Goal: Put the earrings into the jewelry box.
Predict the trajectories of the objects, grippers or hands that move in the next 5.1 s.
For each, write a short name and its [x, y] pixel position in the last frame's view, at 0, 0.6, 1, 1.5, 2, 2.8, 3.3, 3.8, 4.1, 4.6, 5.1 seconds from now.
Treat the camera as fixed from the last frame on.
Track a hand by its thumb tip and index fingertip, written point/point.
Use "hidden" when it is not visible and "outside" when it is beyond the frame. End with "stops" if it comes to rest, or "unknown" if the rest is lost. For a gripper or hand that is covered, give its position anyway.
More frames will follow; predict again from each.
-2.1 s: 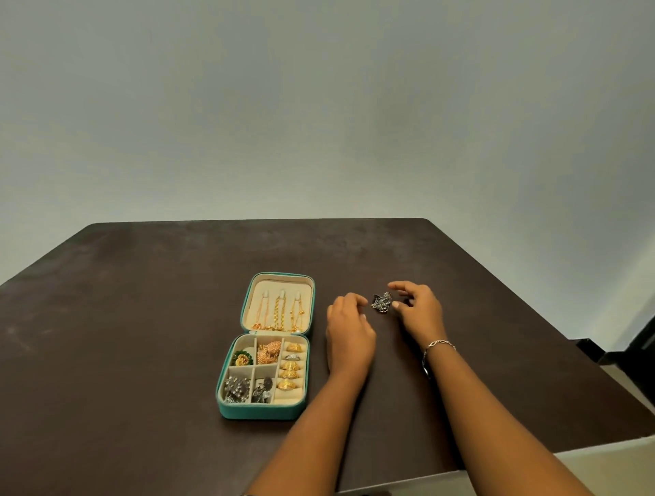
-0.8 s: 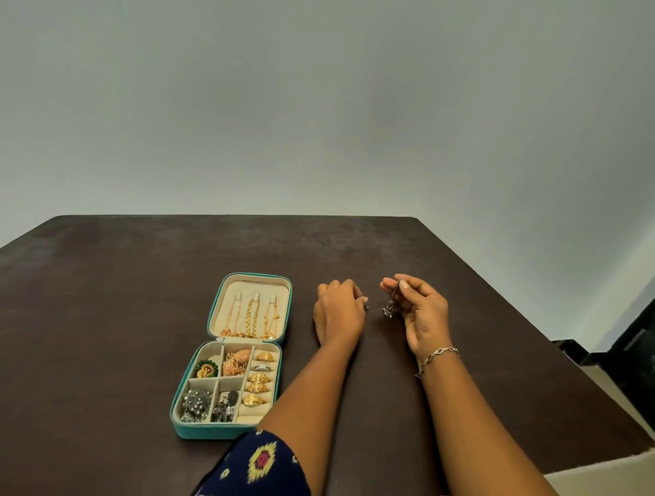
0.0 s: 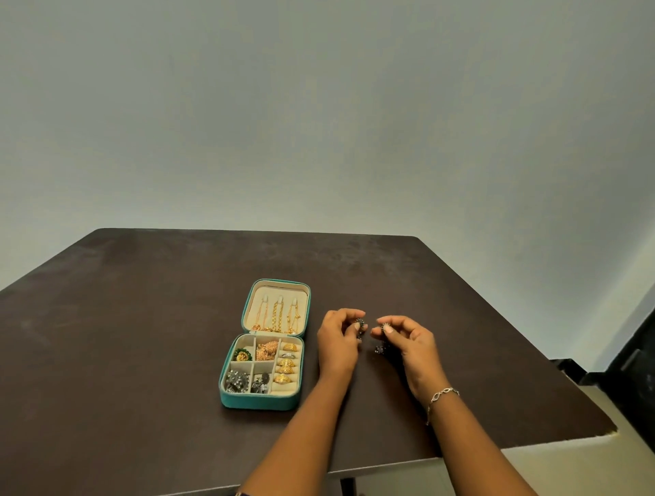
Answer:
silver dangling earring: [382, 342] [378, 340] [394, 309] [362, 315] [294, 337] [256, 351] [256, 380] hidden hidden hidden hidden
silver dangling earring: [361, 328] [361, 337] [355, 319] [323, 319] [283, 325] [217, 336] [224, 343] [247, 344] [257, 353] [257, 375] hidden
left hand: [353, 325]/[365, 315] [361, 323]/[371, 318] [358, 299]/[364, 294] [326, 295]/[332, 283] [223, 303]/[226, 292] [215, 321]/[218, 308] [228, 322]/[225, 314] [251, 322]/[253, 314] [259, 332]/[262, 324] [257, 355]/[261, 351] [223, 320]/[236, 312]
right hand: [383, 328]/[376, 323] [389, 316]/[382, 311] [406, 277]/[390, 284] [388, 266]/[357, 288] [316, 295]/[291, 317] [283, 327]/[256, 328] [264, 366]/[250, 367] [292, 346]/[281, 343] [309, 337]/[297, 336] [316, 338]/[300, 342] [316, 334]/[302, 326]

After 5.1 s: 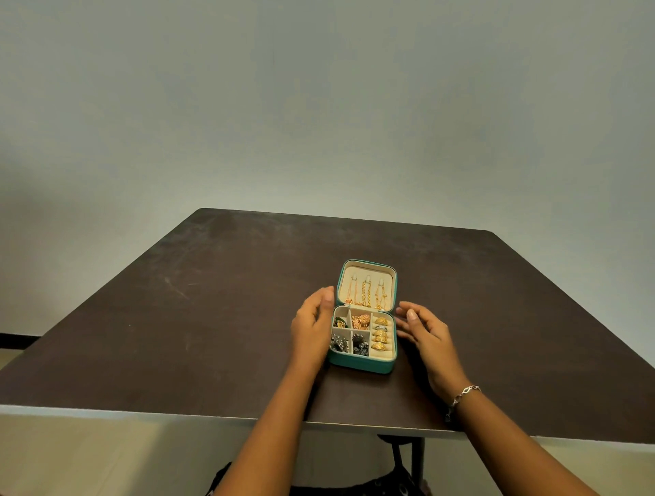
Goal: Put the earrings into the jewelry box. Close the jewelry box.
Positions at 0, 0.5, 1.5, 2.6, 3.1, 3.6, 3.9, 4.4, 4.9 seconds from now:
teal jewelry box: [364, 325] [365, 323] [365, 323] [367, 322] [370, 322] [367, 326] [369, 341] stops
left hand: [331, 290]/[338, 285] [340, 292]/[357, 294] [331, 289]/[349, 294] [338, 296]/[334, 281] [339, 297]/[341, 286] [325, 279]/[341, 279] [318, 280]/[348, 303] [327, 283]/[357, 298] [324, 317]/[347, 303]
right hand: [408, 312]/[396, 304] [387, 320]/[380, 306] [399, 331]/[384, 317] [417, 294]/[399, 292] [427, 298]/[400, 292] [425, 301]/[396, 293] [421, 308]/[395, 298] [380, 390]/[384, 308] [376, 384]/[385, 307]

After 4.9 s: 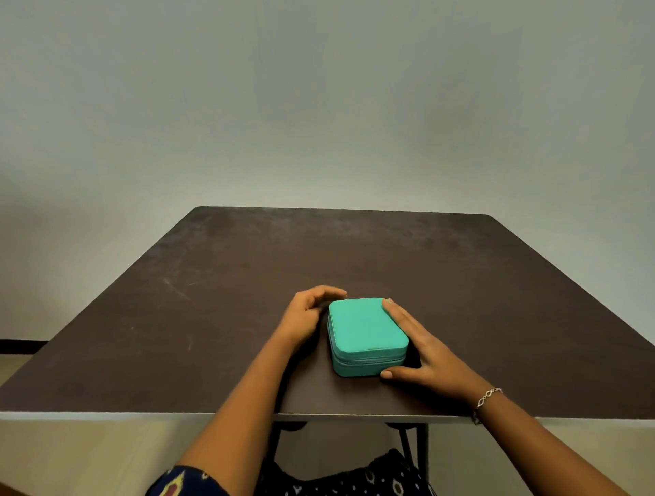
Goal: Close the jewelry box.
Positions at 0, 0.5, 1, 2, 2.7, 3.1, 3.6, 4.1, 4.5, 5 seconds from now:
left hand: [323, 310]/[345, 295] [330, 310]/[346, 309] [321, 305]/[327, 307] [327, 362]/[329, 370] [344, 322]/[326, 305] [357, 326]/[335, 292] [358, 333]/[339, 296] [366, 341]/[339, 294] [369, 347]/[339, 297] [366, 348]/[339, 298]
right hand: [376, 374]/[382, 298] [376, 374]/[376, 301] [376, 372]/[377, 306] [376, 371]/[377, 306] [374, 376]/[380, 302] [364, 386]/[375, 392] [337, 386]/[364, 388] [350, 383]/[359, 390] [373, 376]/[379, 387] [417, 367]/[418, 370]

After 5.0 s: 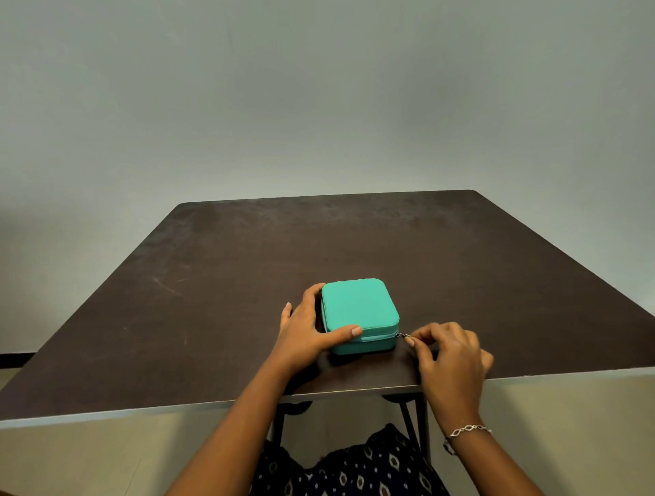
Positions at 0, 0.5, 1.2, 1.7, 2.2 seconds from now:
teal jewelry box: [360, 315] [361, 315] [361, 315] [362, 316] [363, 292]
left hand: [360, 327]/[330, 281] [358, 326]/[329, 281] [358, 326]/[333, 279] [349, 311]/[324, 280] [329, 276]/[342, 279]
right hand: [410, 341]/[412, 343] [403, 301]/[404, 305] [379, 280]/[376, 284] [396, 295]/[385, 293] [392, 286]/[372, 281]

